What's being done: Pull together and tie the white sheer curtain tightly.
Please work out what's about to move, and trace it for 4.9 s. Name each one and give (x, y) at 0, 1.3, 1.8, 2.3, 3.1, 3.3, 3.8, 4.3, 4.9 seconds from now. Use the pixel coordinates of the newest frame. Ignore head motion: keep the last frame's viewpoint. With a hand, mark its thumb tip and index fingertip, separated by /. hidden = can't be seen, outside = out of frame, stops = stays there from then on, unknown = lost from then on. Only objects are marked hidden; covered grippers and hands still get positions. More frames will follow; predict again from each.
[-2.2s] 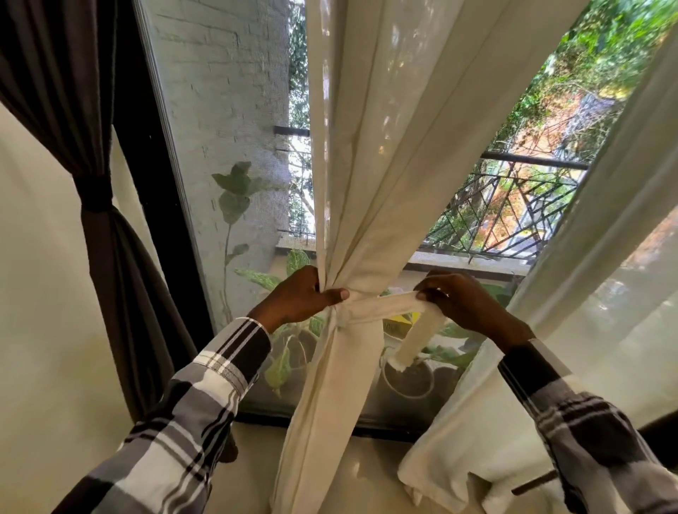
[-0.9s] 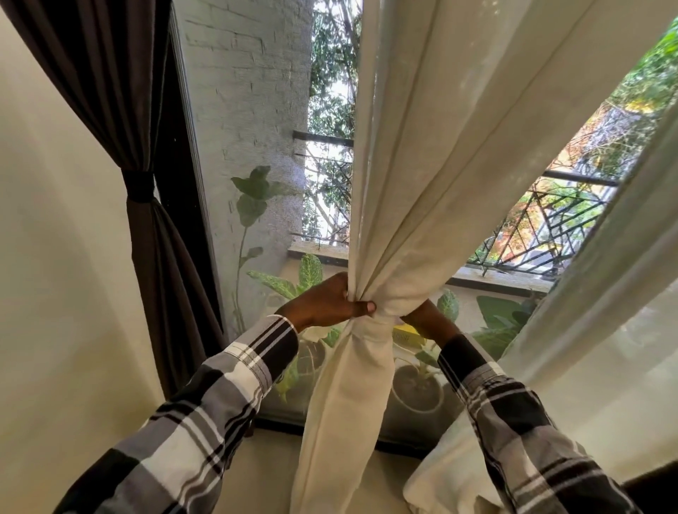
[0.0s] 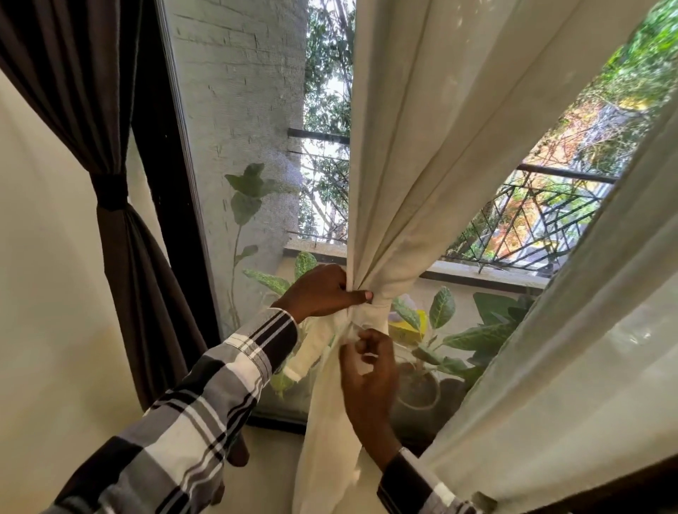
white sheer curtain: (394, 233) (385, 238) (401, 242) (403, 241) (410, 235) (406, 235) (411, 236) (398, 234) (392, 229)
white fabric tieback: (334, 323) (386, 341) (374, 340) (370, 343) (372, 326) (368, 315) (366, 313) (368, 309) (374, 305)
left hand: (372, 293)/(352, 301) (367, 287)/(365, 286) (378, 303)/(373, 289) (379, 307)/(375, 312) (361, 320)/(356, 318) (361, 314)/(350, 314) (347, 305)/(335, 304) (379, 316)/(376, 309) (381, 299)/(379, 288)
right hand: (346, 340)/(358, 335) (419, 343)/(415, 351) (393, 317)/(390, 312) (374, 329)/(366, 321) (376, 321)/(387, 298) (369, 325)/(406, 302) (383, 316)/(398, 307) (376, 315)/(378, 300) (380, 302)/(376, 292)

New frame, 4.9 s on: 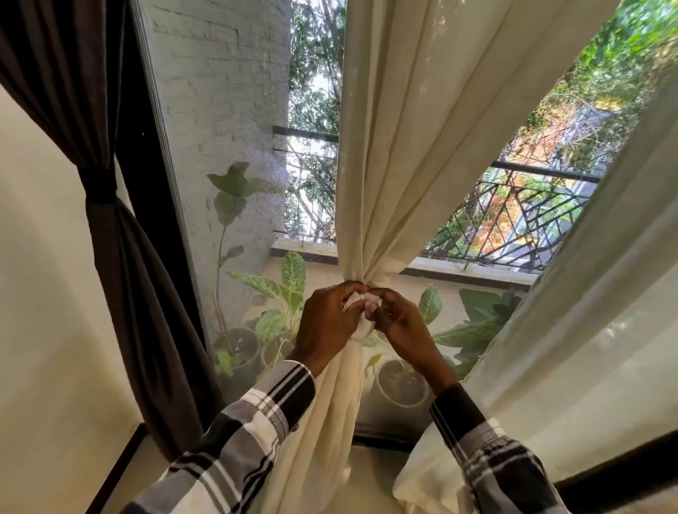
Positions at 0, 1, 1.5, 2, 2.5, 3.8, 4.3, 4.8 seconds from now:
white sheer curtain: (379, 228) (383, 229) (375, 216) (378, 211) (385, 205) stops
white fabric tieback: (362, 305) (364, 302) (360, 289) stops
white sheer curtain: (593, 318) (593, 318) (593, 318) (593, 318) (593, 318) outside outside outside
left hand: (369, 300)/(367, 289) (358, 307)/(365, 279) (348, 285)/(354, 277) (371, 269)/(376, 268) (581, 320)/(583, 315) (563, 217)/(558, 197) (617, 264)/(601, 244) (600, 279)/(587, 265)
right hand: (368, 303)/(364, 293) (362, 305)/(360, 303) (356, 289)/(356, 283) (407, 279)/(422, 263) (600, 327)/(607, 315) (626, 240)/(628, 239) (578, 267)/(576, 252) outside

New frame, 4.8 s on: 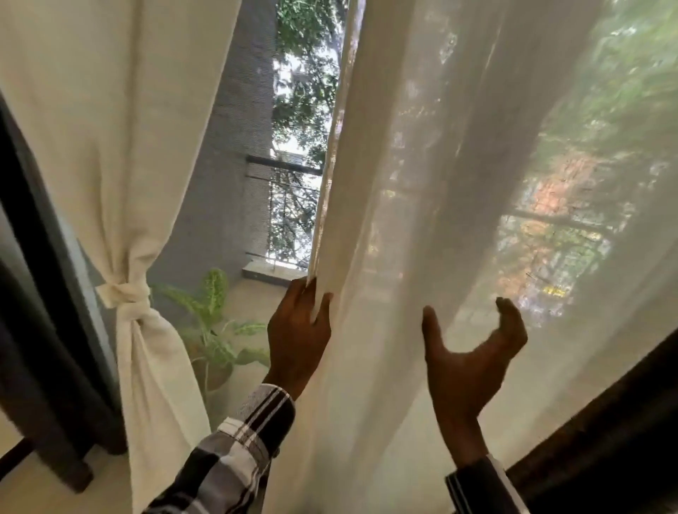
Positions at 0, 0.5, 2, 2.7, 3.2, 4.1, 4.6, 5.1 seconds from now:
white sheer curtain: (445, 254) (466, 267) (484, 281) (498, 293) (486, 298) (500, 310) (511, 304) (482, 283)
left hand: (326, 296)/(318, 280) (341, 295)/(346, 275) (356, 317)/(367, 288) (383, 333)/(380, 334) (373, 334)/(371, 332) (382, 349)/(388, 333) (395, 344)/(393, 346) (380, 338)/(379, 332)
right hand: (430, 309)/(496, 299) (386, 324)/(390, 340) (395, 338)/(401, 328) (412, 360)/(439, 341) (425, 332)/(436, 316) (389, 363)/(397, 355) (403, 370)/(420, 355) (422, 324)/(439, 309)

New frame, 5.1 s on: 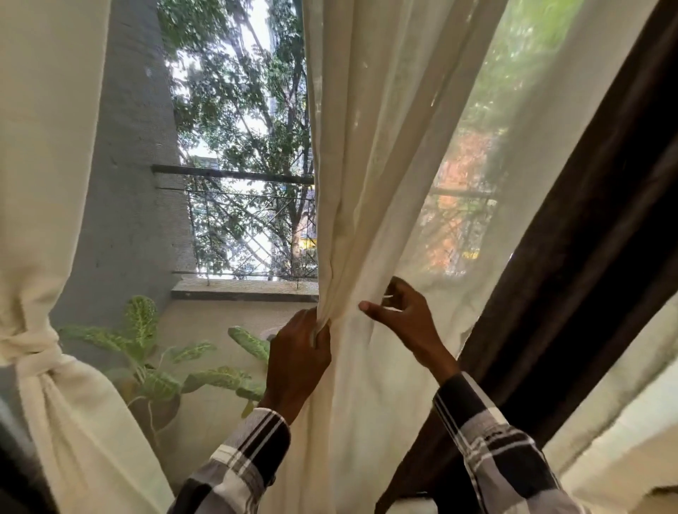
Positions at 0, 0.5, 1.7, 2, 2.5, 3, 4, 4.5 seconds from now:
white sheer curtain: (403, 254) (402, 251) (406, 269) (394, 272) (363, 267) (390, 273) (381, 267) (366, 272)
left hand: (326, 325)/(324, 319) (320, 322)/(315, 315) (341, 336)/(336, 345) (328, 339)/(316, 357) (315, 336)/(307, 344) (348, 348)/(351, 341) (331, 342)/(320, 354) (336, 356)/(336, 345)
right hand: (361, 303)/(374, 286) (357, 349)/(362, 351) (366, 337)/(376, 311) (386, 311)/(423, 292) (367, 350)/(378, 365) (342, 367)/(339, 370) (378, 338)/(392, 334) (337, 372)/(338, 360)

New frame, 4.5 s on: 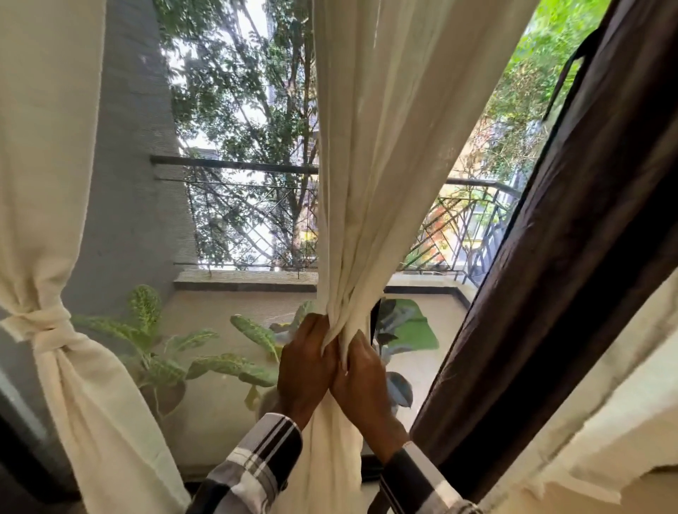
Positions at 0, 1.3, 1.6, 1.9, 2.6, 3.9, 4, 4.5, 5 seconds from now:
white sheer curtain: (362, 254) (359, 233) (370, 229) (364, 220) (379, 215) (375, 223) (373, 224) (377, 227) (379, 235)
white fabric tieback: hidden hidden hidden hidden hidden (288, 343) (320, 306) (371, 368) (372, 307)
left hand: (334, 335)/(334, 324) (343, 289)/(338, 279) (363, 289)/(342, 257) (367, 294)/(341, 261) (361, 292)/(361, 282) (339, 290)/(308, 294) (340, 284)/(297, 297) (359, 304)/(355, 305) (354, 304)/(372, 286)
right hand: (335, 351)/(336, 339) (375, 300)/(390, 282) (376, 285)/(377, 269) (371, 285)/(358, 277) (372, 277)/(369, 267) (351, 292)/(355, 279) (349, 284)/(358, 275) (361, 294)/(377, 291) (357, 309)/(372, 292)

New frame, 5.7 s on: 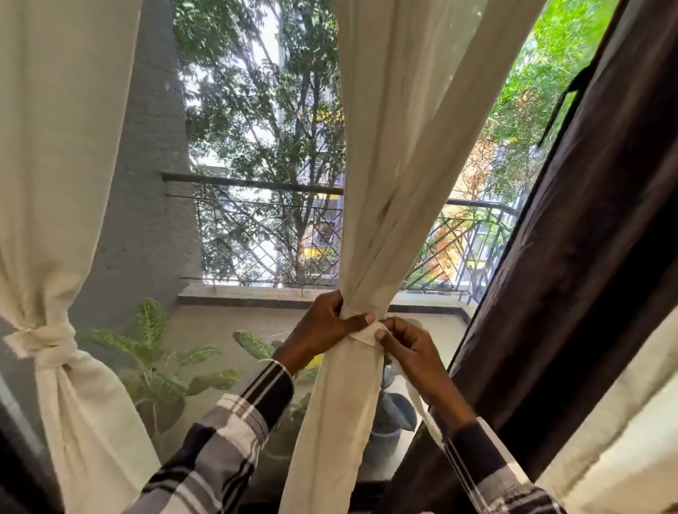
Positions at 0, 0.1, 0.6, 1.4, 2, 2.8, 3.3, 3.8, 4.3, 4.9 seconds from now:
white sheer curtain: (378, 254) (379, 256) (383, 257) (376, 250) (394, 250) (401, 250) (384, 246) (410, 240) (409, 240) (410, 248)
white fabric tieback: (373, 335) (372, 333) (371, 337) (359, 342) (368, 335) (378, 340) (366, 337) (376, 332) (374, 329) (372, 326)
left hand: (372, 316)/(367, 296) (371, 313)/(367, 298) (370, 332)/(375, 313) (367, 316)/(351, 297) (356, 328)/(366, 313) (368, 320)/(371, 300) (353, 312)/(361, 299) (371, 330)/(377, 314) (366, 329)/(369, 320) (353, 315)/(360, 300)
right hand: (377, 331)/(372, 334) (376, 334)/(373, 340) (390, 333)/(385, 334) (343, 346)/(363, 318) (361, 354)/(372, 319) (403, 365)/(394, 365) (388, 397)/(398, 412) (387, 313)/(378, 295) (369, 310)/(365, 315) (380, 312)/(392, 306)

